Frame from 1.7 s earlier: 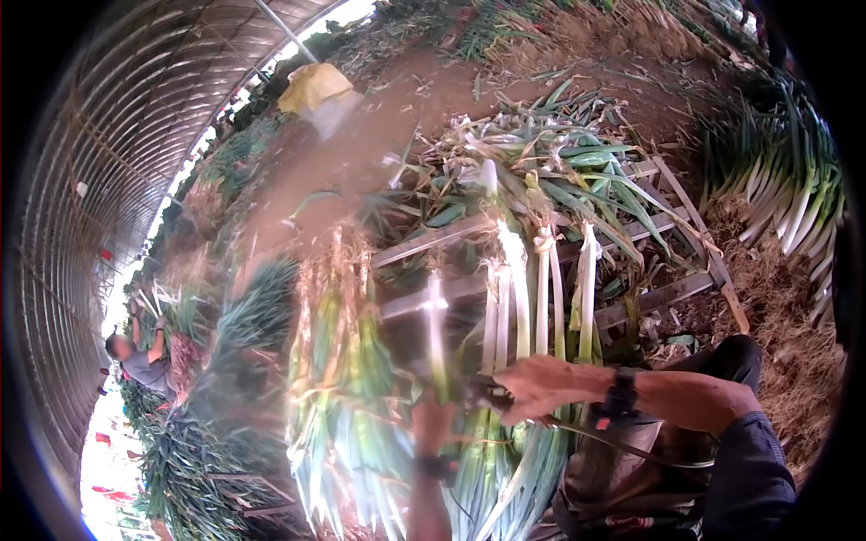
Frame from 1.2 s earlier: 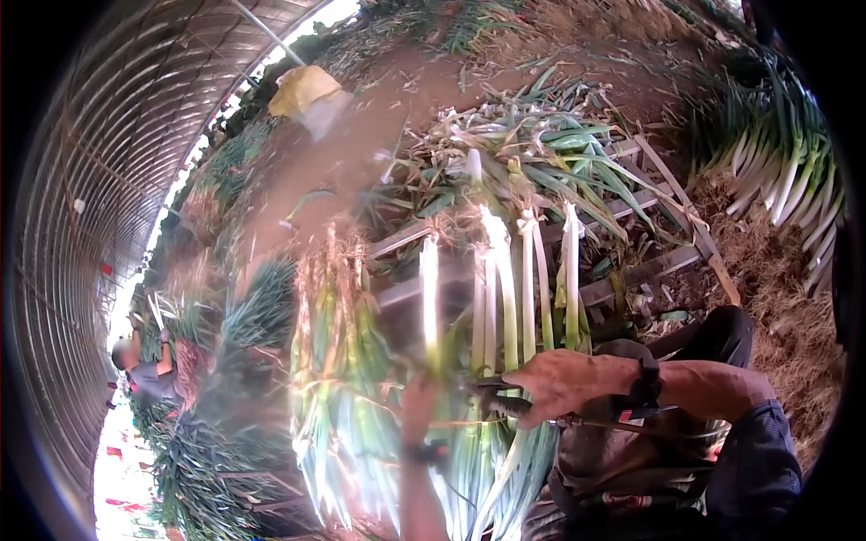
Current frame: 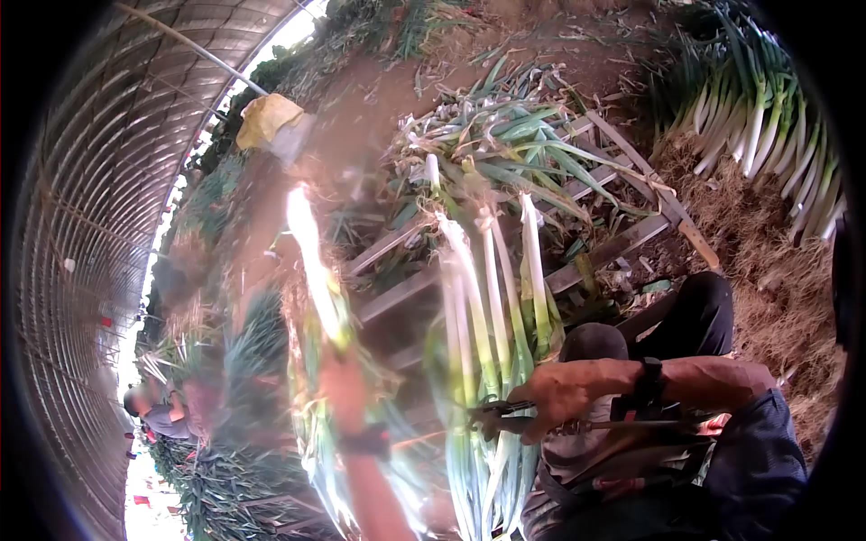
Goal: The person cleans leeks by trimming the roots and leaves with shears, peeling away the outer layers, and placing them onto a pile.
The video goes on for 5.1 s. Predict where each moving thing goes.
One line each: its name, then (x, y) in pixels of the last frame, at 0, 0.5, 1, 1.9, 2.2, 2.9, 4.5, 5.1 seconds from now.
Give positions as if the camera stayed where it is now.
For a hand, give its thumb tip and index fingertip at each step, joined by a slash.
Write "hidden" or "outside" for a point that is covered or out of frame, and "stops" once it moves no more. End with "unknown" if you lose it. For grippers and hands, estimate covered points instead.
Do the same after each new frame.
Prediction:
dark metal shears: (495, 417) (515, 368) (599, 272) (608, 287) (609, 284) hidden hidden hidden
bunch of white-stemmed leeks: (332, 311) (392, 327) (444, 336) (451, 325) (449, 318) (405, 323) (440, 380) (460, 377)
peeled leek skin with leaves: hidden hidden hidden hidden hidden hidden (596, 180) (519, 294)
left hand: (348, 347)/(339, 346) (407, 358)/(393, 357) (477, 356)/(444, 338) (479, 361)/(441, 345) (474, 355)/(440, 340) (435, 365)/(406, 346) (474, 418)/(451, 396) (441, 451)/(471, 428)
right hand: (532, 452)/(501, 440) (557, 411)/(507, 385) (616, 308)/(617, 268) (617, 327)/(624, 272) (620, 325)/(628, 277) (618, 323)/(630, 290) (627, 144)/(612, 137) (507, 241)/(489, 212)

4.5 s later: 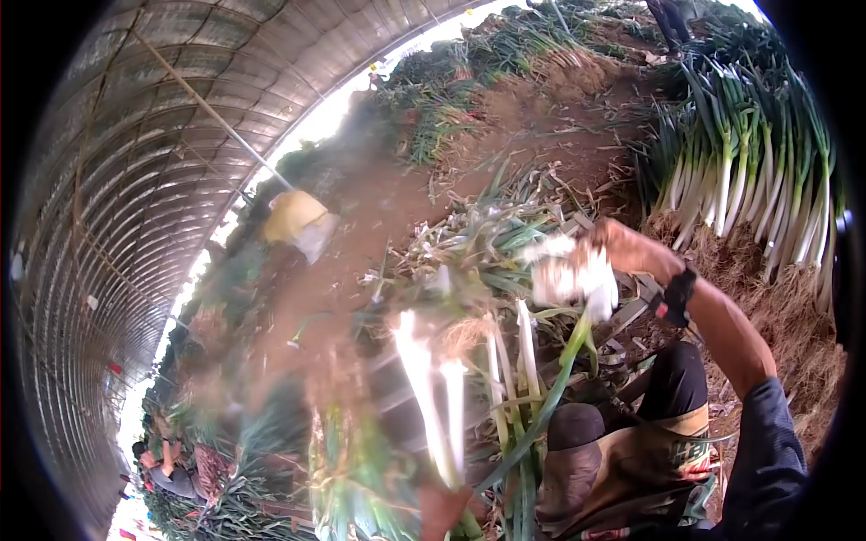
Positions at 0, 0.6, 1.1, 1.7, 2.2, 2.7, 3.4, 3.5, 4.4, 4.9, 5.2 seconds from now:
bunch of white-stemmed leeks: (444, 453) (466, 445) (421, 466) (449, 446) (459, 459) (473, 455) (511, 451) (516, 451) (382, 433) (376, 430) (339, 433)
peeled leek skin with leaves: (575, 281) (514, 386) (470, 106) (499, 247) stops
left hand: (472, 483)/(453, 466) (441, 504)/(468, 489) (424, 522)/(437, 498) (469, 487)/(464, 468) (471, 494)/(467, 484) (476, 497)/(476, 483) (518, 487)/(498, 477) (523, 486)/(493, 478) (402, 450)/(391, 430) (387, 431)/(367, 409) (355, 438)/(338, 417)
right hand: (585, 254)/(573, 251) (496, 344)/(481, 322) (479, 57)/(482, 48) (468, 365)/(454, 337) (542, 276)/(532, 268) (498, 390)/(486, 365) (536, 289)/(537, 277) (526, 301)/(530, 294) (585, 355)/(568, 330) (464, 525)/(455, 509) (538, 539)/(541, 528)

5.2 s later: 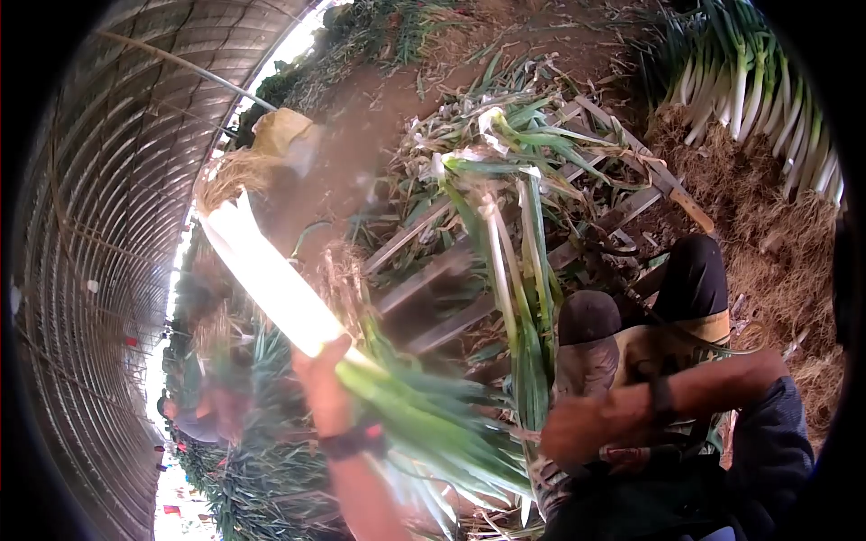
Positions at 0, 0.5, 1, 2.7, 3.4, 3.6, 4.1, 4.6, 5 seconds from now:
bunch of white-stemmed leeks: (314, 331) (397, 292) (553, 241) hidden (748, 83) stops
bunch of white-stemmed leeks: (510, 295) (510, 295) (510, 295) (510, 295) (510, 295) (510, 295) (500, 273) stops
left hand: (343, 338)/(323, 317) (422, 323)/(419, 307) (547, 317)/(545, 282) unknown
right hand: (554, 453)/(557, 440) (520, 316)/(461, 307) (553, 258)/(537, 256) unknown

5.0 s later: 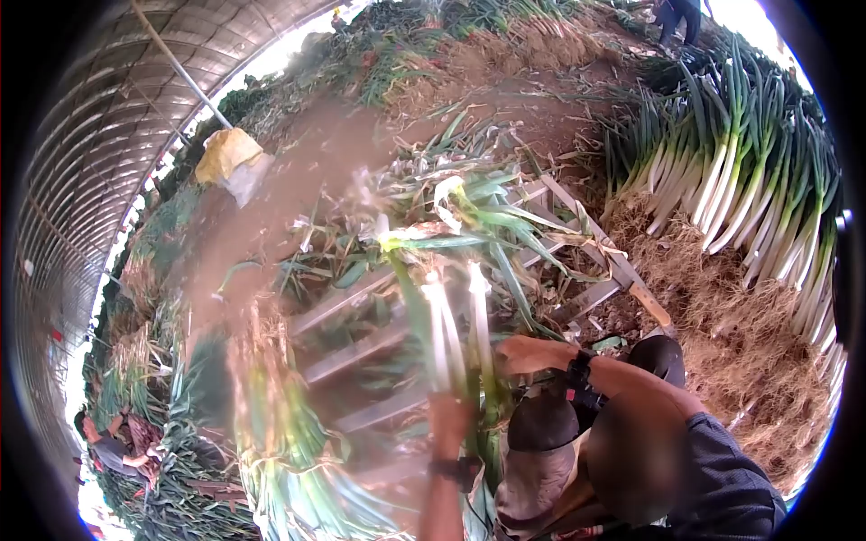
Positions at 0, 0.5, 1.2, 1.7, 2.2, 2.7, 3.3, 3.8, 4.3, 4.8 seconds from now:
bunch of white-stemmed leeks: (451, 372) (451, 357) (366, 398) (316, 421) (383, 401) (460, 394) (465, 415) (423, 473) (429, 479) (409, 490)
single leek with loose skin: (484, 349) (482, 338) (446, 324) (474, 326) (468, 329) (460, 365) hidden hidden hidden hidden
long strip of leek skin: hidden hidden hidden hidden hidden hidden hidden (511, 259) (442, 374) (479, 311)
left hand: (469, 394)/(459, 394) (466, 399)/(456, 392) (408, 424)/(394, 410) (340, 441)/(348, 435) (398, 429)/(399, 428) (486, 423)/(462, 407) (481, 430)/(459, 424) (446, 477)/(433, 469) (453, 478)/(435, 466) (425, 505)/(422, 483)
right hand: (501, 374)/(504, 370) (488, 371)/(486, 370) (446, 362)/(432, 356) (466, 360)/(462, 378) (458, 372)/(448, 363) (454, 392)/(442, 376) (459, 353)/(456, 326) (523, 187)/(510, 182) (412, 339)/(382, 308) (474, 273)/(452, 259)

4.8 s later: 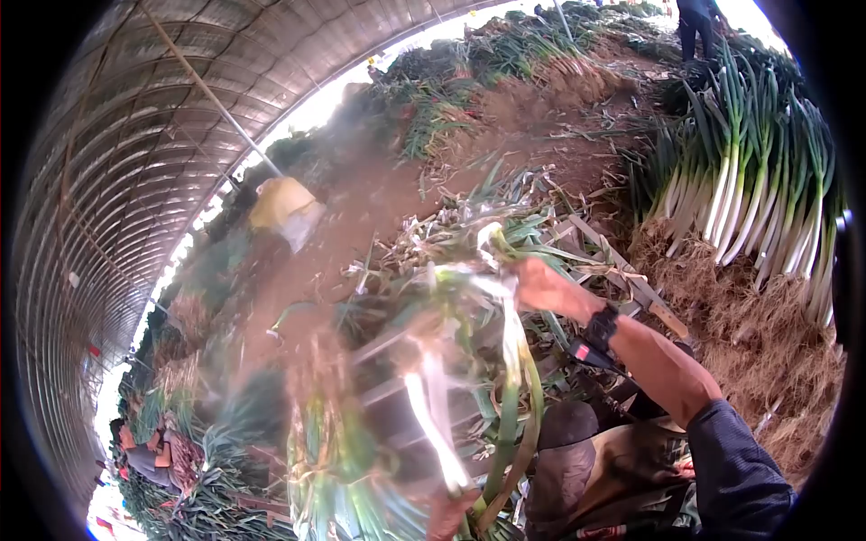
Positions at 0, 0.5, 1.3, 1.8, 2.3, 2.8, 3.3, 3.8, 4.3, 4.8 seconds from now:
dark metal shears: hidden hidden hidden hidden hidden hidden hidden (581, 372) (548, 447) (515, 505)
bunch of white-stemmed leeks: (451, 463) (475, 463) (455, 465) (389, 499) (340, 500) (314, 472) (324, 459) (350, 447) (352, 451) (351, 455)
long strip of leek skin: (514, 331) (492, 373) (495, 402) (524, 283) (543, 318) (462, 347) (473, 330) stops
left hand: (463, 501)/(463, 482) (485, 502)/(481, 481) (468, 509)/(472, 494) (416, 523)/(421, 518) (376, 523)/(376, 516) (348, 490)/(347, 485) (364, 479)/(362, 474) (385, 470)/(383, 465) (390, 477)/(386, 472) (391, 477)/(386, 471)
right hand: (505, 295)/(488, 285) (483, 327)/(480, 323) (476, 365)/(459, 343) (517, 224)/(508, 219) (528, 284)/(520, 281) (478, 364)/(459, 344) (557, 368)/(545, 358) (592, 386)/(587, 368) (575, 468)/(546, 453) (547, 524)/(540, 508)

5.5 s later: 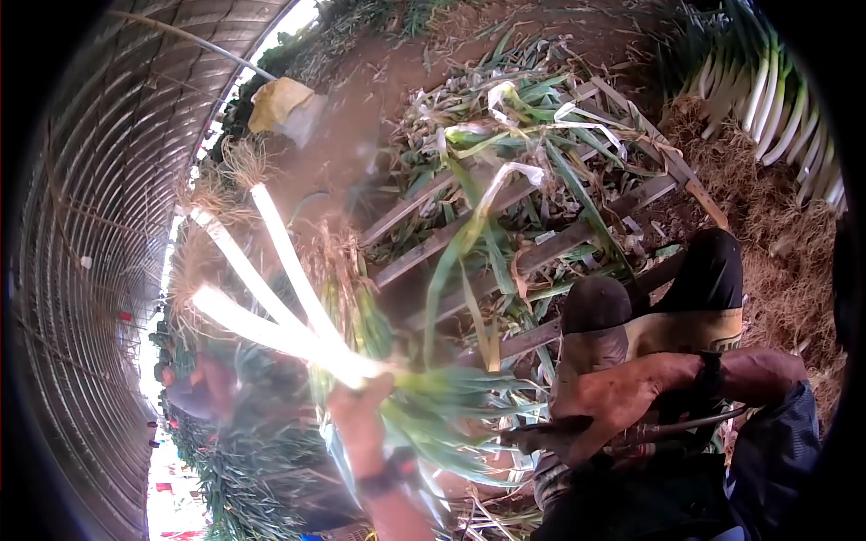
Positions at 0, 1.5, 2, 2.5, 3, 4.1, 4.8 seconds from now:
bunch of white-stemmed leeks: (338, 358) (242, 353) (217, 386) (178, 352) (492, 241) (617, 296) (608, 308)
left hand: (385, 379)/(379, 367) (267, 350)/(273, 349) (239, 379)/(229, 367) (216, 352)/(209, 366) (479, 276)/(471, 274) (531, 333)/(525, 326) (540, 325)/(531, 330)
right hand: (570, 456)/(561, 432) (550, 318)/(543, 313) (618, 176)/(620, 182) (631, 195)/(613, 156) (549, 214)/(482, 191) (645, 265)/(638, 251) (643, 265)/(641, 254)

